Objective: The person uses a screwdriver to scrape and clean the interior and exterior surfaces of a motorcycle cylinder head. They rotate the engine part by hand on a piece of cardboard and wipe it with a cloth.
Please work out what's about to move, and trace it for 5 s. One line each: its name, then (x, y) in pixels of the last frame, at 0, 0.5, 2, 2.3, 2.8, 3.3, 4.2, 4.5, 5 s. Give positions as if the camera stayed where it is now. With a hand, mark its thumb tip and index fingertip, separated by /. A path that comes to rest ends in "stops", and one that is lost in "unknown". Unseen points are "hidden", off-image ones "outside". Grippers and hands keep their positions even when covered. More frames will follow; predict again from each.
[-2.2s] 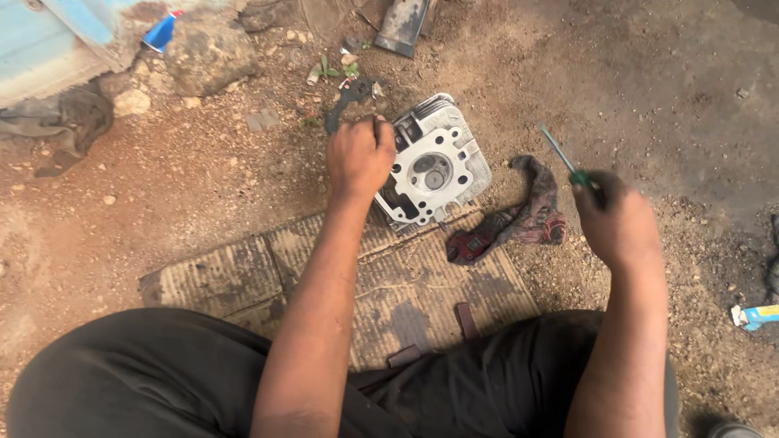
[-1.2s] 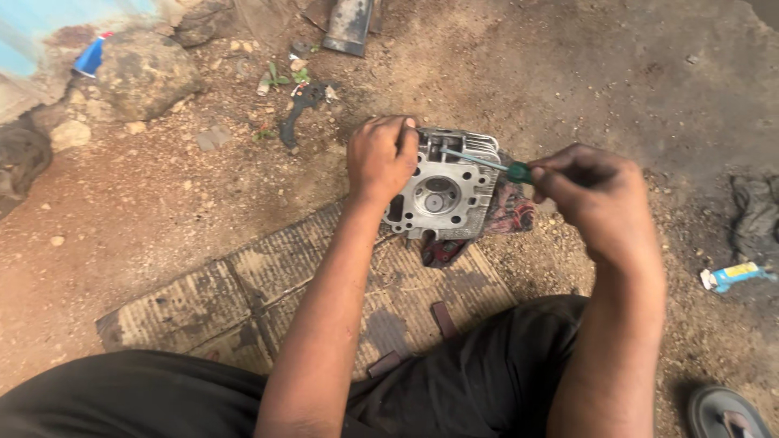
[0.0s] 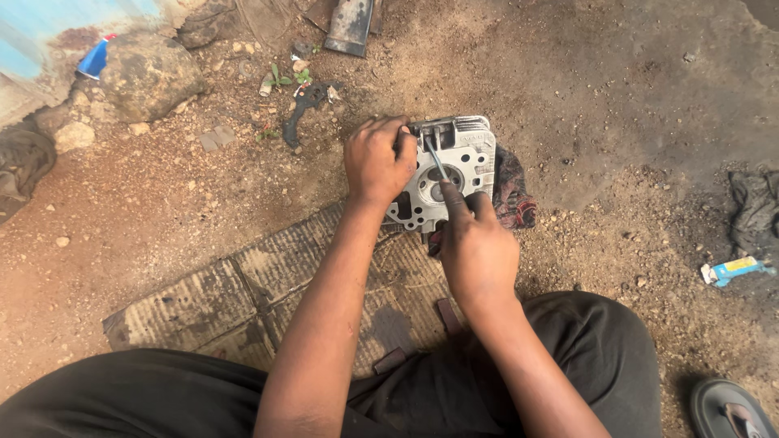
silver motorcycle cylinder head: (443, 170) (439, 177) (447, 179) (456, 170) (455, 170) (456, 167) stops
green-handled screwdriver: (439, 168) (463, 171) (443, 168) (448, 162) (449, 163) (442, 157) (446, 154) (461, 178) (445, 154)
left hand: (402, 130)/(405, 119) (408, 135)/(407, 121) (414, 136)/(410, 124) (421, 136)/(410, 127) (412, 132)/(410, 132) (407, 132)/(411, 137) (416, 134)/(412, 133) (432, 144)/(419, 129) (421, 140)/(418, 126)
right hand: (450, 226)/(447, 185) (464, 204)/(465, 160) (457, 216)/(448, 184) (458, 216)/(455, 182) (458, 209)/(454, 171) (448, 212)/(447, 166) (452, 210)/(449, 168) (462, 207)/(461, 170) (446, 208)/(448, 165)

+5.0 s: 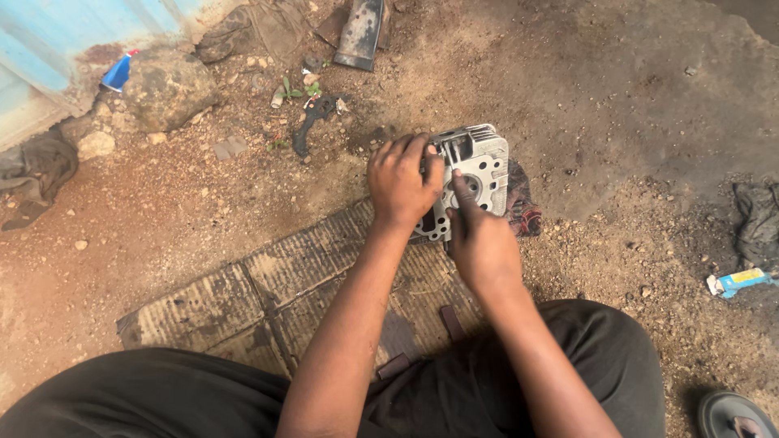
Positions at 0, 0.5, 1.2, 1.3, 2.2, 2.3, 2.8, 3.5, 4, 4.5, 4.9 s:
silver motorcycle cylinder head: (467, 174) (470, 175) (468, 175) (466, 175) (463, 175) (464, 175) (467, 178) (466, 178) (455, 186) stops
green-handled screwdriver: (453, 163) (448, 190) (452, 193) (452, 172) (459, 166) (459, 165) (463, 162) (458, 159) (459, 161) (529, 169) (526, 168)
left hand: (430, 149)/(427, 136) (434, 152)/(428, 136) (431, 153)/(428, 136) (429, 153)/(427, 136) (429, 152)/(426, 136) (430, 151)/(426, 135) (434, 152)/(431, 136) (430, 154)/(428, 136) (418, 149)/(429, 133) (416, 145)/(424, 133) (397, 145)/(409, 163)
right hand: (453, 215)/(456, 174) (438, 207)/(451, 172) (442, 213)/(453, 180) (445, 210)/(458, 169) (460, 218)/(463, 179) (461, 218)/(464, 180) (461, 215)/(462, 175) (462, 217)/(461, 172) (470, 209)/(466, 168) (508, 183)/(537, 162) (521, 176)/(510, 178)

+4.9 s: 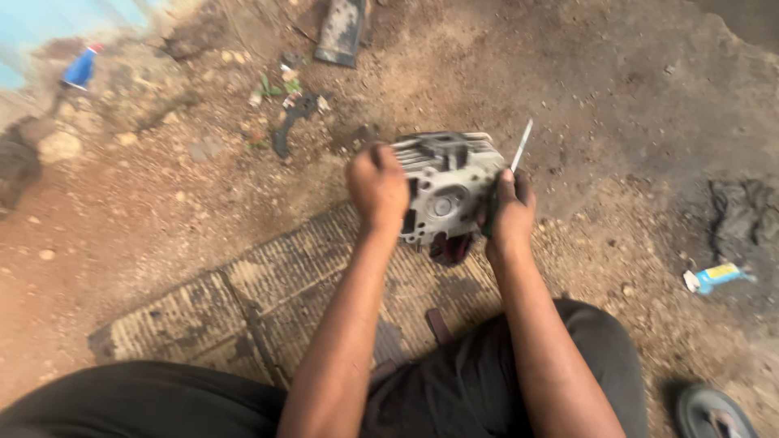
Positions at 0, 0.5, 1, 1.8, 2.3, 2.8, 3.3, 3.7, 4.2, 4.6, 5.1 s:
silver motorcycle cylinder head: (446, 187) (436, 162) (466, 165) (486, 162) (443, 165) (422, 183) (386, 193) (376, 192) stops
green-handled screwdriver: (511, 168) (499, 170) (544, 222) (510, 194) (496, 174) (513, 228) (461, 292) (476, 240) (508, 240) (478, 258) (496, 247)
dirty red patterned rag: (454, 246) (454, 246) (454, 246) (454, 246) (454, 246) (454, 246) (454, 246) (454, 246) (482, 229) (500, 222) (483, 227)
left hand: (383, 146)/(395, 164) (405, 142)/(400, 128) (444, 149)/(439, 138) (455, 154)/(447, 156) (453, 178)/(448, 179) (394, 167)/(398, 164) (319, 182)/(334, 179) (309, 208)/(296, 185) (433, 207)/(447, 199) (442, 222)/(448, 219) (483, 224)/(486, 222)
right hand: (507, 176)/(496, 179) (497, 186)/(508, 147) (563, 248)/(547, 218) (533, 232)/(514, 210) (490, 238)/(496, 194) (510, 282)/(524, 250) (470, 285)/(456, 275) (476, 259)/(488, 243) (507, 240)/(500, 233) (457, 264)/(460, 250) (503, 245)/(490, 236)

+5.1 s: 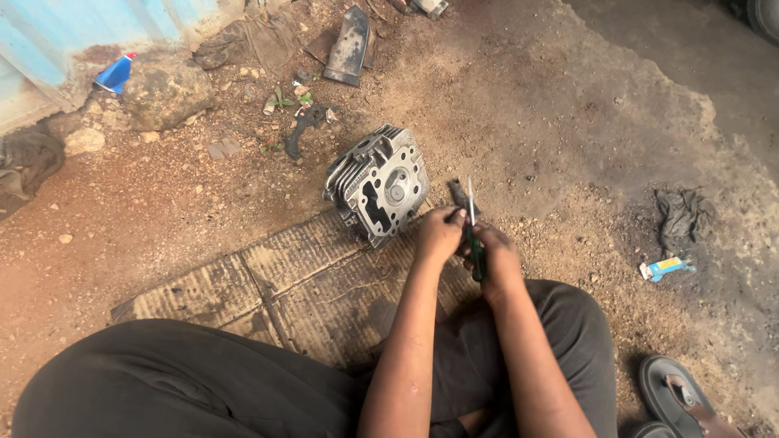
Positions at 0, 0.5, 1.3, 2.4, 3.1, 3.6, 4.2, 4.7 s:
silver motorcycle cylinder head: (377, 185) (377, 185) (377, 185) (475, 171) (486, 175) (484, 166) (421, 172) (363, 180)
green-handled screwdriver: (473, 234) (468, 265) (384, 178) (533, 223) (539, 200) (541, 199) (482, 198) (444, 196)
dirty red patterned rag: (463, 219) (457, 214) hidden (479, 241) stops
left hand: (463, 215)/(464, 215) (441, 205)/(446, 199) (358, 197)/(323, 173) (486, 201)/(497, 161) (504, 199)/(508, 149) (504, 198)/(509, 146) (440, 190)/(419, 148) (419, 192)/(431, 153)
right hand: (479, 230)/(468, 225) (474, 262)/(472, 253) (404, 203)/(395, 185) (538, 240)/(541, 223) (558, 218)/(552, 211) (547, 218)/(551, 208) (490, 215)/(490, 197) (456, 208)/(461, 202)

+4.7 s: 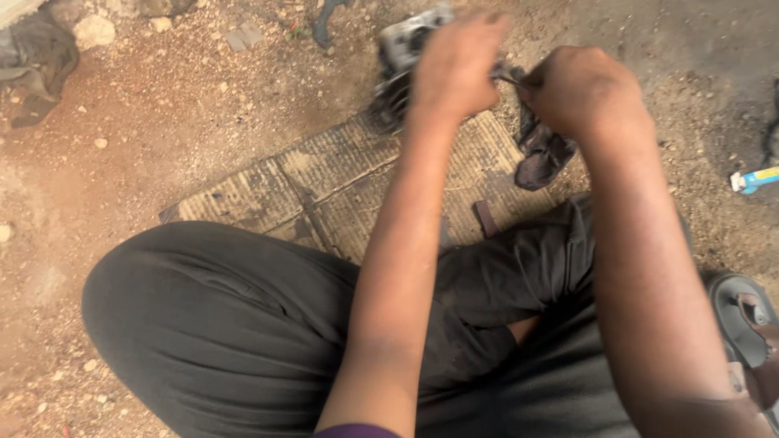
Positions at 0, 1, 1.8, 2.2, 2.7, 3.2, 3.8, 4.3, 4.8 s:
silver motorcycle cylinder head: (414, 63) (426, 39) (460, 60) (452, 52) (462, 43) stops
green-handled screwdriver: (514, 79) (563, 93) (553, 95) (554, 42) (615, 29) (580, 43) (575, 47) (547, 79) (574, 42)
left hand: (483, 75)/(503, 19) (509, 36)/(485, 5) (427, 1)/outside (435, 21)/(418, 25) (437, 16)/(426, 30) (436, 10)/(421, 21) (437, 17)/(420, 23) (436, 11)/(416, 23) (437, 17)/(416, 19)
right hand: (528, 93)/(533, 86) (553, 121)/(578, 71) (570, 78)/(560, 88) (579, 20)/(568, 29) (677, 9)/(649, 35) (624, 19)/(610, 36) (613, 30)/(602, 50) (576, 79)/(567, 94) (611, 23)/(597, 42)

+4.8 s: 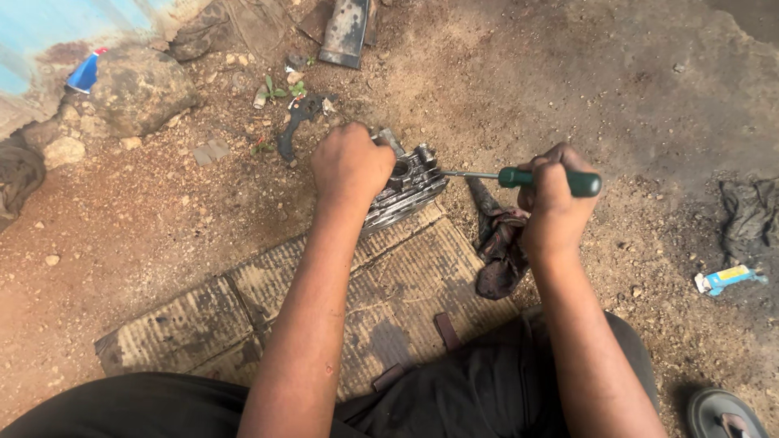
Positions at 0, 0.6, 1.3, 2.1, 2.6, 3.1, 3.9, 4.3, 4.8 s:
green-handled screwdriver: (514, 178) (501, 220) (475, 256) (507, 196) (509, 200) (508, 200) (503, 197) (487, 217) (491, 202)
left hand: (382, 145)/(364, 144) (375, 152)/(364, 152) (374, 132)/(364, 122) (373, 132)/(360, 120) (373, 127)/(359, 117) stops
right hand: (547, 163)/(537, 178) (532, 217)/(524, 229) (472, 277)/(465, 269) (539, 182)/(516, 195) (536, 197)/(518, 201) (542, 194)/(519, 203) (536, 195)/(516, 199) (506, 221)/(488, 223) (517, 193)/(495, 203)

